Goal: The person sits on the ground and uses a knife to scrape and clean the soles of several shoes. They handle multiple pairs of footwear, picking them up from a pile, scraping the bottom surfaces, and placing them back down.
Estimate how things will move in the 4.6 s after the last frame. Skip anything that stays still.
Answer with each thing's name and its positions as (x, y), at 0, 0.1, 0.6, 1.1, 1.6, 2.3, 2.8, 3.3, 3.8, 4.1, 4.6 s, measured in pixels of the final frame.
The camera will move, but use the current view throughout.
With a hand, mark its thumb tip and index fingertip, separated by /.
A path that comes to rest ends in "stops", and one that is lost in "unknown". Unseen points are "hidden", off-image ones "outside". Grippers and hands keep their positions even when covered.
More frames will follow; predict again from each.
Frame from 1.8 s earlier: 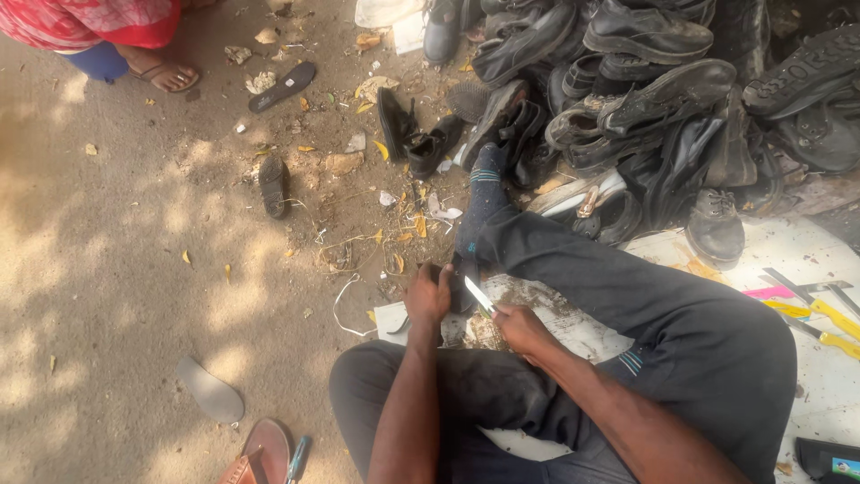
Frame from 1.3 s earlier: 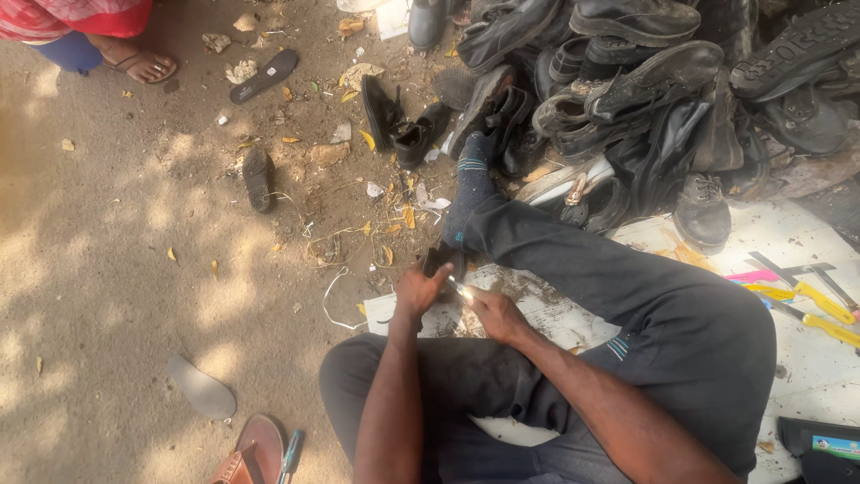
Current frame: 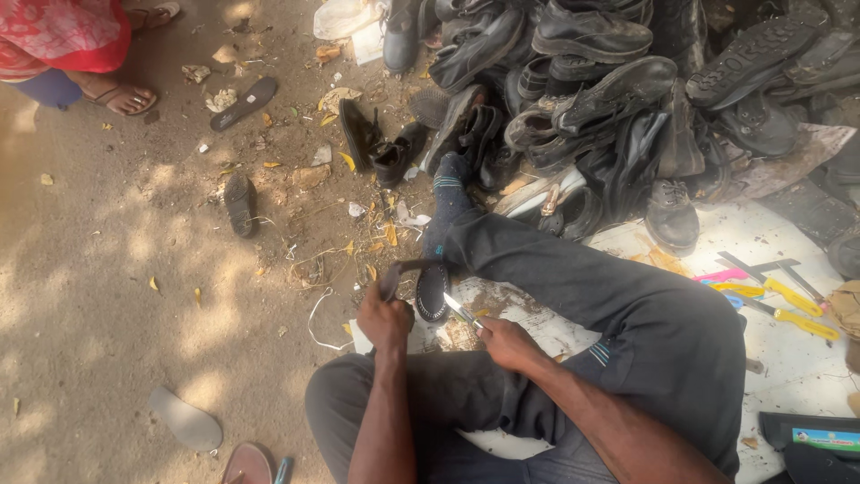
knife with yellow-trimmed handle: (462, 312) (468, 314) (480, 317) (475, 286) (467, 169) (500, 143) (505, 124) (433, 220) (485, 272) (473, 282) (474, 282)
black shoe upper: (395, 278) (368, 300) hidden hidden hidden hidden hidden hidden hidden hidden hidden
black sole with stitched edge: (431, 292) (431, 292) (431, 292) (439, 296) (204, 214) (167, 229) stops
small dusty black lace-up shoe: hidden hidden hidden hidden hidden hidden (481, 184) (414, 302) (417, 289) (418, 289) (431, 282)
left hand: (384, 298)/(383, 285) (359, 297)/(358, 286) (695, 377)/(672, 317) (434, 306)/(429, 309) (270, 246)/(269, 250) (393, 278)/(386, 273) (399, 276)/(392, 271) (401, 291)/(393, 292) (388, 294)/(388, 286) (399, 290)/(393, 288) (424, 294)/(413, 292)
right hand: (480, 329)/(483, 332) (481, 330)/(482, 325) (497, 347)/(501, 340) (484, 311)/(484, 305) (473, 210)/(486, 198) (495, 192)/(504, 185) (483, 179)/(500, 170) (426, 259)/(430, 250) (485, 299)/(496, 311) (480, 307)/(491, 313) (479, 308)/(490, 318)

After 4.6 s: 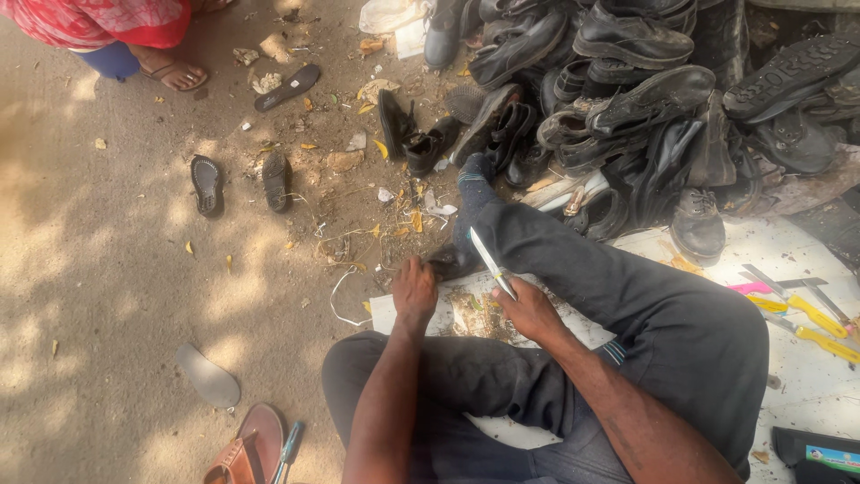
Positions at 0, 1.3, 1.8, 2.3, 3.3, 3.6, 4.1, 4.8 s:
knife with yellow-trimmed handle: (492, 265) (485, 290) (488, 294) (486, 285) (484, 300) (483, 303) (517, 228) (523, 221)
small dusty black lace-up shoe: (447, 263) (442, 263) (433, 264) (405, 264) (414, 248) (415, 235) (463, 262) (481, 264)
left hand: (440, 275)/(428, 272) (435, 280)/(435, 265) (411, 274)/(416, 250) (395, 284)/(387, 281) (409, 252)/(403, 267) (409, 249)/(406, 249) (436, 264)/(441, 270) (459, 268)/(465, 269)
right hand: (494, 290)/(504, 302) (492, 308)/(502, 314) (493, 311)/(503, 318) (492, 304)/(501, 308) (488, 314)/(498, 321) (484, 314)/(493, 316) (487, 279)/(499, 249) (507, 282)/(500, 246)

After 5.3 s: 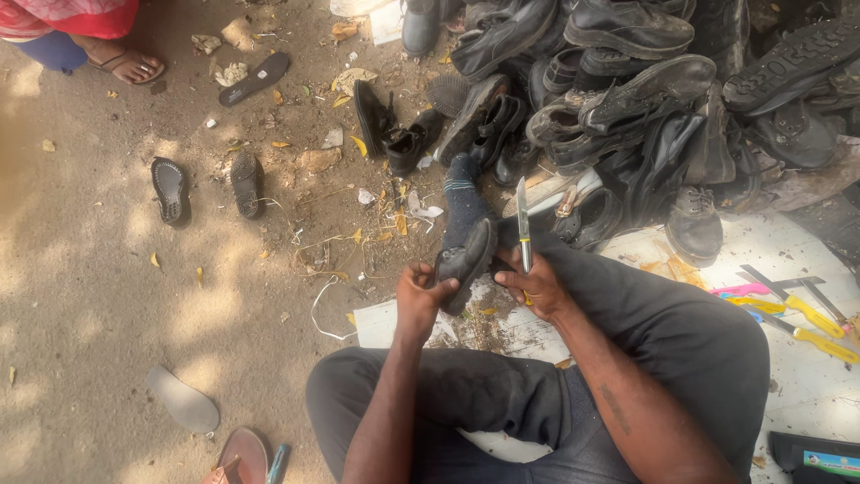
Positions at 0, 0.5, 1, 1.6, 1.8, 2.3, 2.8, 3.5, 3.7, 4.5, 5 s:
knife with yellow-trimmed handle: (523, 227) (488, 254) (491, 253) (477, 267) (489, 254) (455, 293) (437, 297) (455, 290) (458, 296) stops
small dusty black lace-up shoe: (466, 265) (461, 251) (455, 252) (457, 252) (435, 255) (401, 259) (411, 258) (431, 260) stops
left hand: (453, 281)/(432, 266) (430, 265)/(444, 260) (425, 264)/(448, 262) (425, 263)/(442, 260) (426, 268)/(420, 267) (389, 292)/(387, 288) (393, 289)/(396, 282) (428, 290)/(420, 284) stops
right hand: (501, 275)/(514, 260) (465, 309)/(479, 282) (470, 305)/(484, 287) (477, 304)/(489, 294) (487, 288)/(492, 283) (473, 310)/(470, 293) (459, 319)/(457, 297) (471, 314)/(470, 298) stops

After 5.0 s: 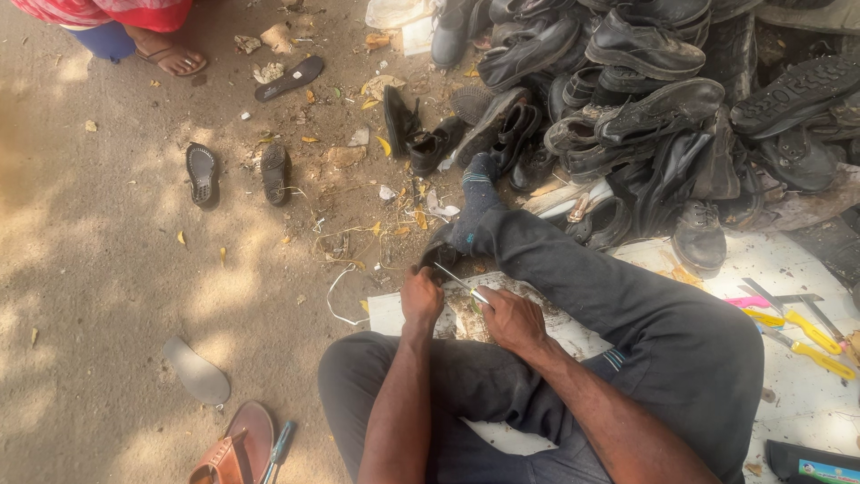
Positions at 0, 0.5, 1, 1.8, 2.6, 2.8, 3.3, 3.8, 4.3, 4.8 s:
knife with yellow-trimmed handle: (465, 286) (467, 287) (485, 259) (495, 232) (493, 250) (484, 270) (470, 286) (460, 279) (458, 271) (458, 311)
small dusty black lace-up shoe: (438, 257) (441, 255) (430, 243) (434, 93) stops
small black strap shoe: (435, 145) (435, 145) (435, 145) (447, 112) (437, 241) (445, 264) (447, 267) stops
left hand: (434, 277)/(433, 274) (437, 279)/(432, 272) (423, 269)/(416, 266) (431, 121)/(427, 102) (434, 258)/(432, 263) (438, 274)/(443, 276) (446, 276)/(445, 274) (451, 278)/(447, 275) (451, 277)/(448, 276) (447, 271)/(447, 273)
right hand: (482, 305)/(482, 289) (484, 305)/(481, 287) (498, 282)/(499, 265) (506, 251)/(508, 240) (504, 277)/(505, 265) (497, 286)/(498, 269) (485, 308)/(485, 292) (472, 307)/(472, 287) (467, 295)/(470, 279) (467, 329)/(467, 316)

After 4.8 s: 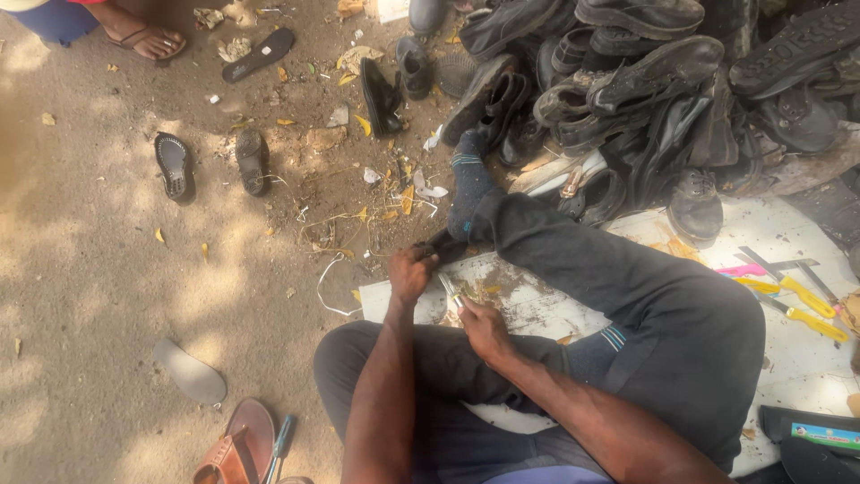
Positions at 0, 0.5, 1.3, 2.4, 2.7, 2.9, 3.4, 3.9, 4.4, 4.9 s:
knife with yellow-trimmed handle: (450, 290) (442, 277) (449, 304) (492, 302) (491, 320) (476, 292) (473, 311) (479, 307) (491, 278) (497, 277)
small black strap shoe: (438, 249) (439, 245) (440, 248) (472, 258) (471, 259) (475, 258) (478, 263) (475, 257) (457, 249) (456, 248)
left hand: (436, 251)/(436, 252) (434, 253)/(435, 247) (434, 267)/(433, 266) (482, 261)/(479, 263) (477, 254)/(476, 255) (470, 250)/(471, 246) (463, 240)/(464, 239) (453, 277)/(465, 271) (461, 256)/(458, 256) (466, 254)/(463, 255)
right hand: (460, 309)/(460, 295) (443, 283)/(444, 272) (460, 322)/(452, 314) (492, 316)/(493, 315) (490, 337)/(491, 311) (478, 305)/(477, 294) (470, 322)/(469, 314) (477, 321)/(480, 328) (501, 297)/(504, 294) (500, 291)/(503, 287)

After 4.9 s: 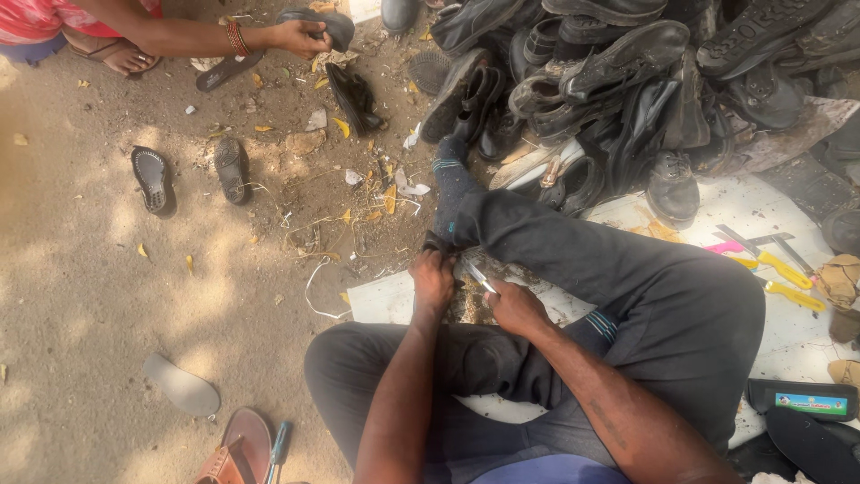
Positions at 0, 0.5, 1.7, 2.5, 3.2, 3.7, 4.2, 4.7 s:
knife with yellow-trimmed handle: (482, 280) (468, 269) (453, 281) (472, 298) (478, 307) (476, 308) (485, 329) (490, 300)
small black strap shoe: (439, 254) (437, 257) (437, 252) (436, 276) (443, 263) (457, 261) (466, 267) (434, 268)
left hand: (450, 259)/(448, 260) (442, 254)/(442, 255) (432, 244)/(436, 238) (423, 263)/(412, 264) (464, 279)/(461, 279) (460, 269)/(469, 270) (463, 272)/(474, 272) (458, 283)/(446, 283)
right hand: (486, 294)/(489, 290) (473, 278)/(469, 277) (459, 296)/(462, 299) (482, 311)/(476, 299) (487, 326)/(486, 336) (474, 320)/(478, 322) (482, 352)/(493, 319) (496, 333)/(504, 312)

